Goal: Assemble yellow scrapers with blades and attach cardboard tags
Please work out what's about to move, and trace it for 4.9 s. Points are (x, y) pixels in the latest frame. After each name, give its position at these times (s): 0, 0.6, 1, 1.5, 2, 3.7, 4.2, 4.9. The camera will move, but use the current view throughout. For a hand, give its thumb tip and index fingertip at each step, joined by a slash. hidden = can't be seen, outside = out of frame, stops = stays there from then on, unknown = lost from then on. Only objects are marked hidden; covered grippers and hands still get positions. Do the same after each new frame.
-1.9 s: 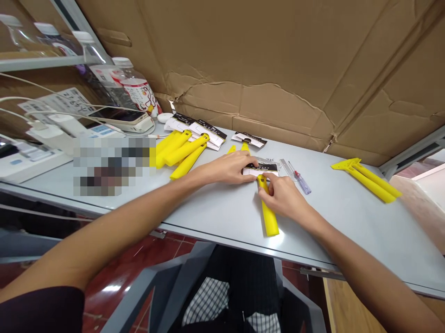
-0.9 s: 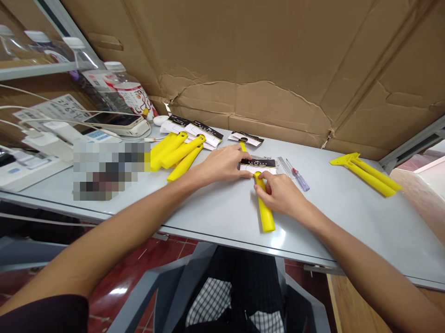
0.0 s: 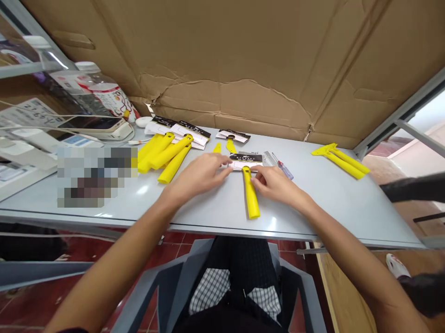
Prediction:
yellow scraper with cardboard tag: (249, 188) (248, 192) (248, 192) (248, 192) (248, 192) (163, 147) (161, 146) (158, 145)
left hand: (234, 169)/(233, 165) (233, 190)/(235, 175) (232, 188)/(236, 174) (241, 189)/(239, 175) (244, 179)/(240, 174) (190, 141)/(172, 132) (212, 132)/(202, 122) (238, 139)/(241, 139)
right hand: (254, 179)/(248, 173) (260, 202)/(259, 184) (261, 201)/(260, 183) (260, 201)/(259, 184) (261, 201)/(260, 183) (257, 205)/(256, 191) (261, 210)/(257, 194) (331, 159)/(337, 152)

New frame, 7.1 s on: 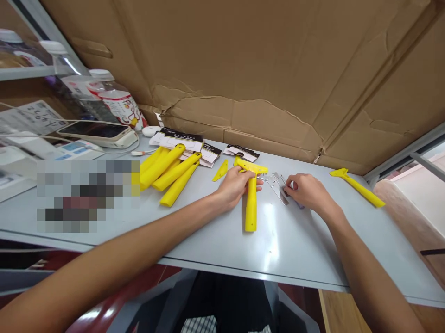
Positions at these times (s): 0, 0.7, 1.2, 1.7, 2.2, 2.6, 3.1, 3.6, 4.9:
yellow scraper handle: (251, 194) (259, 206) (259, 206) (258, 208) (257, 210) (257, 210) (256, 211) (255, 211) (253, 221)
metal scraper blade: (280, 181) (285, 183) (285, 184) (280, 180) (274, 175) (275, 175) (290, 179) (282, 169) (285, 190)
left hand: (256, 174)/(254, 170) (263, 183)/(262, 179) (264, 184)/(262, 179) (265, 186)/(264, 181) (266, 187)/(265, 182) (266, 188)/(266, 182) (266, 187)/(264, 182) (267, 187)/(265, 181) (275, 200)/(276, 191)

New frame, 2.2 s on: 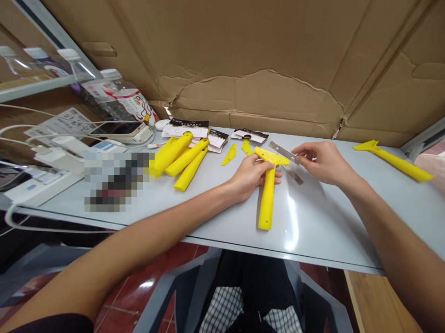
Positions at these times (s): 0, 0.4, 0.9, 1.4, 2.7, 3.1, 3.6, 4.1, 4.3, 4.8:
yellow scraper handle: (268, 190) (268, 189) (267, 190) (266, 191) (264, 200) stops
metal scraper blade: (284, 153) (286, 153) (303, 155) (292, 142) (297, 166) stops
left hand: (275, 165)/(274, 159) (276, 165)/(275, 159) (276, 165)/(273, 160) (276, 164)/(274, 159) (286, 176)/(287, 168) (288, 178)/(288, 170) (287, 178)/(288, 170) (289, 176)/(288, 164) (290, 176)/(289, 162) (290, 179)/(289, 168)
right hand: (300, 159)/(290, 158) (301, 159)/(294, 158) (308, 157)/(300, 160) (300, 148)/(297, 144) (290, 153)/(289, 155) (290, 154)/(287, 156) (290, 154)/(287, 156) (290, 153)/(289, 154) stops

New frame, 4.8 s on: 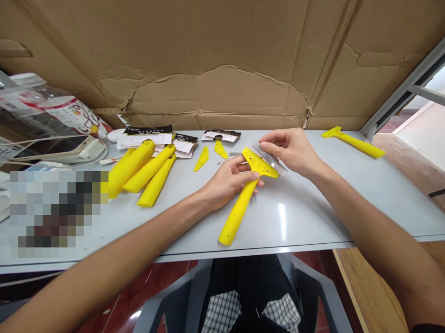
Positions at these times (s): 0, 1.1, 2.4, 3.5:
yellow scraper handle: (241, 202) (232, 203) (227, 196) (257, 185)
metal scraper blade: (270, 159) (251, 160) (238, 153) (248, 154)
left hand: (262, 175)/(261, 163) (245, 160)/(249, 163) (236, 154)/(239, 159) (211, 151)/(212, 151)
right hand: (258, 147)/(257, 148) (251, 148)/(248, 150) (251, 161)/(250, 155) (261, 156)/(266, 145)

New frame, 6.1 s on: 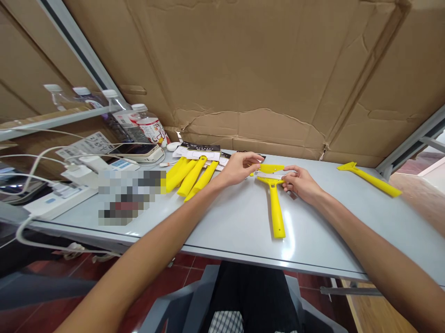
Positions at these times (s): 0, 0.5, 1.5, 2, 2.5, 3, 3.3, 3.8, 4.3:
yellow plastic clamp plate: (271, 168) (268, 156) (270, 177) (271, 173) (274, 175) (273, 174) (272, 176) (269, 178) (266, 178)
left hand: (260, 166)/(263, 163) (258, 160)/(259, 157) (261, 174)/(262, 176) (262, 171)/(262, 171) (269, 171)/(265, 172) (267, 170)/(265, 170) (266, 170)/(264, 171) (265, 169)/(264, 169) (265, 170)/(261, 167)

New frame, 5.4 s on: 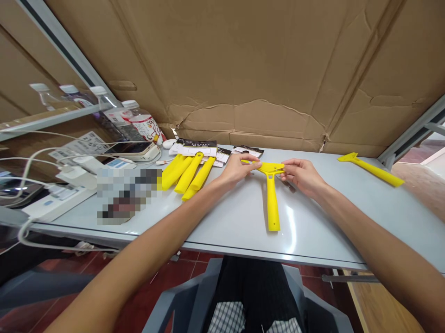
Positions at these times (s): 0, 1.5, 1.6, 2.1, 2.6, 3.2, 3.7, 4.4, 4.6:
yellow scraper handle: (272, 198) (271, 196) (270, 196) (266, 195) (264, 192) (261, 194) (261, 187) (267, 196) (266, 193)
metal scraper blade: hidden hidden hidden hidden hidden hidden (260, 155) (270, 162) (271, 159)
yellow plastic clamp plate: (271, 166) (270, 164) (270, 164) (269, 162) (272, 160) (269, 161) (283, 169) (285, 173) (285, 173)
left hand: (266, 164)/(261, 163) (258, 161)/(260, 158) (258, 159)/(260, 158) (258, 157)/(261, 158) (259, 160)/(260, 159) (255, 162)/(255, 161) (250, 158)/(248, 157) (260, 161)/(260, 162) (265, 165)/(264, 160)
right hand: (280, 168)/(282, 165) (281, 164)/(282, 163) (282, 164)/(282, 163) (278, 167)/(283, 163) (280, 164)/(285, 162) (278, 164)/(284, 163) (293, 168)/(294, 170) (280, 166)/(282, 166) (281, 165)/(283, 165)

